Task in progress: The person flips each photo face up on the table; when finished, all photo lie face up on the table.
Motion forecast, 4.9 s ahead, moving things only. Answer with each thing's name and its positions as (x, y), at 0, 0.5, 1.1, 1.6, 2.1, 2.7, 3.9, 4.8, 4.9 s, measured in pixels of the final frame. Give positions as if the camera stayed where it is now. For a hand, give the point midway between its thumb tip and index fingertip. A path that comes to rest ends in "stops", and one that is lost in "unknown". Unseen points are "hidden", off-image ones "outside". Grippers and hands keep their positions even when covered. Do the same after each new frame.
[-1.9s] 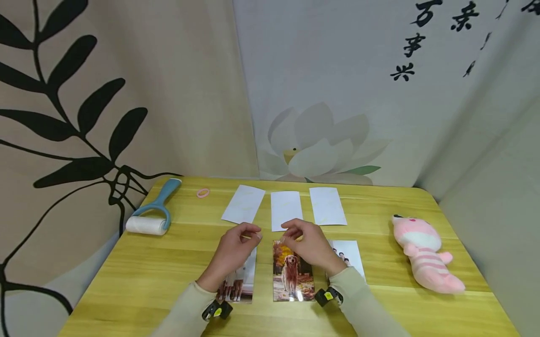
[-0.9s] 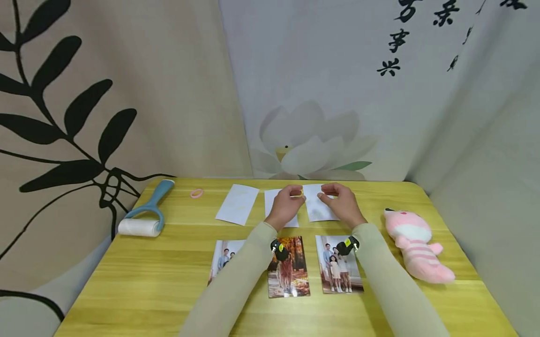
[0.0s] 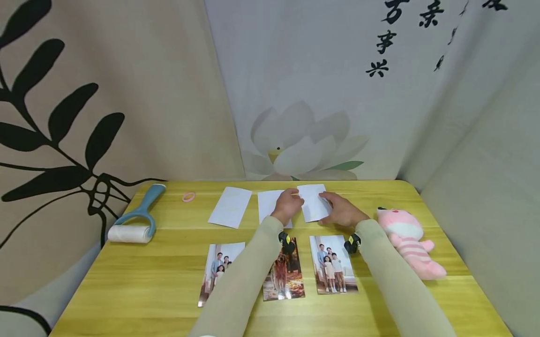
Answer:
photo of man in dark sweater: (315, 202) (315, 201) (314, 202) (309, 209) (301, 209) (297, 214) (286, 223) stops
left hand: (296, 195) (296, 199) (298, 201) (288, 207) (278, 212) (271, 211) (265, 214) (264, 214) (259, 216)
right hand: (314, 208) (314, 207) (321, 199) (319, 203) (313, 209) (308, 211) (303, 217) stops

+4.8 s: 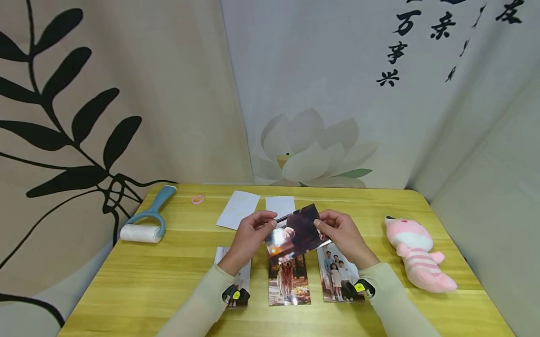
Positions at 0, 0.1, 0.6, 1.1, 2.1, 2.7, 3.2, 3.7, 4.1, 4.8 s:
photo of man in dark sweater: (296, 232) (295, 230) (292, 229) (296, 243) (294, 229) (306, 220) (319, 211) (325, 215) (327, 216) (322, 214)
left hand: (271, 219) (267, 220) (264, 226) (272, 222) (272, 220) (281, 215) (298, 205) (304, 210) (306, 213) (290, 207)
right hand: (309, 222) (311, 220) (313, 224) (303, 227) (302, 225) (315, 213) (329, 206) (334, 210) (333, 214) (319, 203)

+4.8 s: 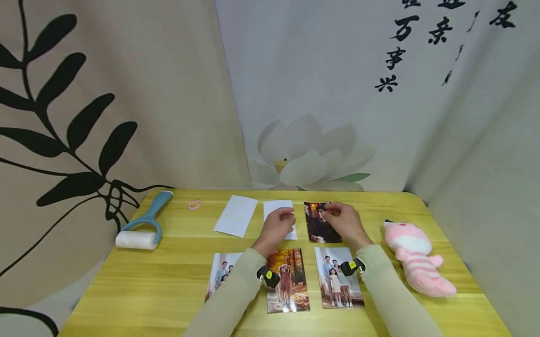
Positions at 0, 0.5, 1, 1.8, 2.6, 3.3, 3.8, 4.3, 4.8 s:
close-up portrait photo of man: (278, 215) (278, 215) (278, 215) (280, 225) (277, 219) (280, 227) (273, 227) (264, 233) (265, 228)
left hand: (289, 214) (263, 214) (259, 216) (259, 216) (260, 215) (261, 217) (261, 220) (258, 219) (257, 217)
right hand: (318, 209) (297, 210) (286, 216) (279, 229) (279, 226) (290, 215) stops

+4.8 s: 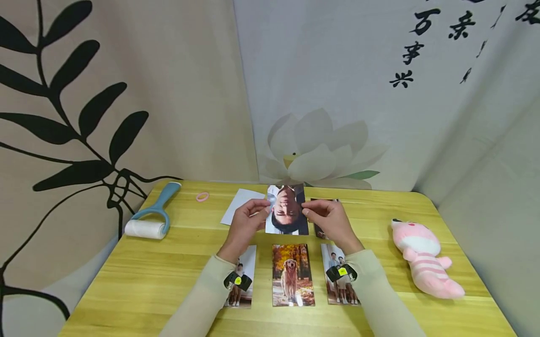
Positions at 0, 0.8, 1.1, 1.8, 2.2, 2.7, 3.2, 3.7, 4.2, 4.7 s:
close-up portrait photo of man: (287, 210) (285, 218) (286, 229) (288, 209) (287, 213) (287, 235) (288, 219) (287, 213) (286, 211) (289, 217)
right hand: (298, 208) (303, 206) (299, 213) (305, 209) (304, 213) (290, 223) (293, 212) (297, 205) (298, 207) (297, 214)

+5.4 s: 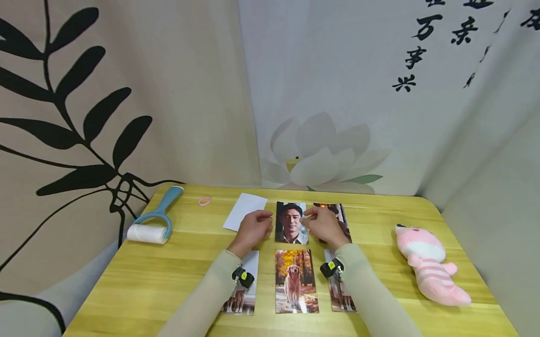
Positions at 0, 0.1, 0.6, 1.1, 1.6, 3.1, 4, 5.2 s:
photo of dog in autumn leaves: (244, 211) (244, 211) (244, 211) (246, 214) (245, 214) (269, 216) (293, 226) (299, 224)
left hand: (267, 216) (264, 216) (233, 210) (224, 217) (228, 221) (249, 218) (271, 228) (275, 217)
right hand: (296, 217) (294, 216) (268, 208) (254, 197) (253, 198) (271, 191) (302, 225) (308, 218)

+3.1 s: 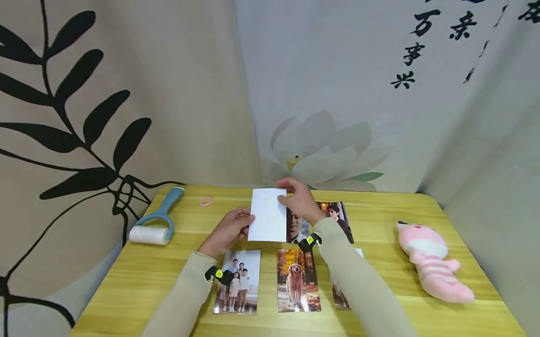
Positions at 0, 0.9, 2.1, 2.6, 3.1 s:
photo of dog in autumn leaves: (268, 215) (292, 225) (297, 223) (294, 217) (295, 209)
left hand: (249, 218) (271, 228) (275, 217) (269, 217) (268, 223)
right hand: (271, 190) (303, 225) (308, 217) (306, 214) (304, 220)

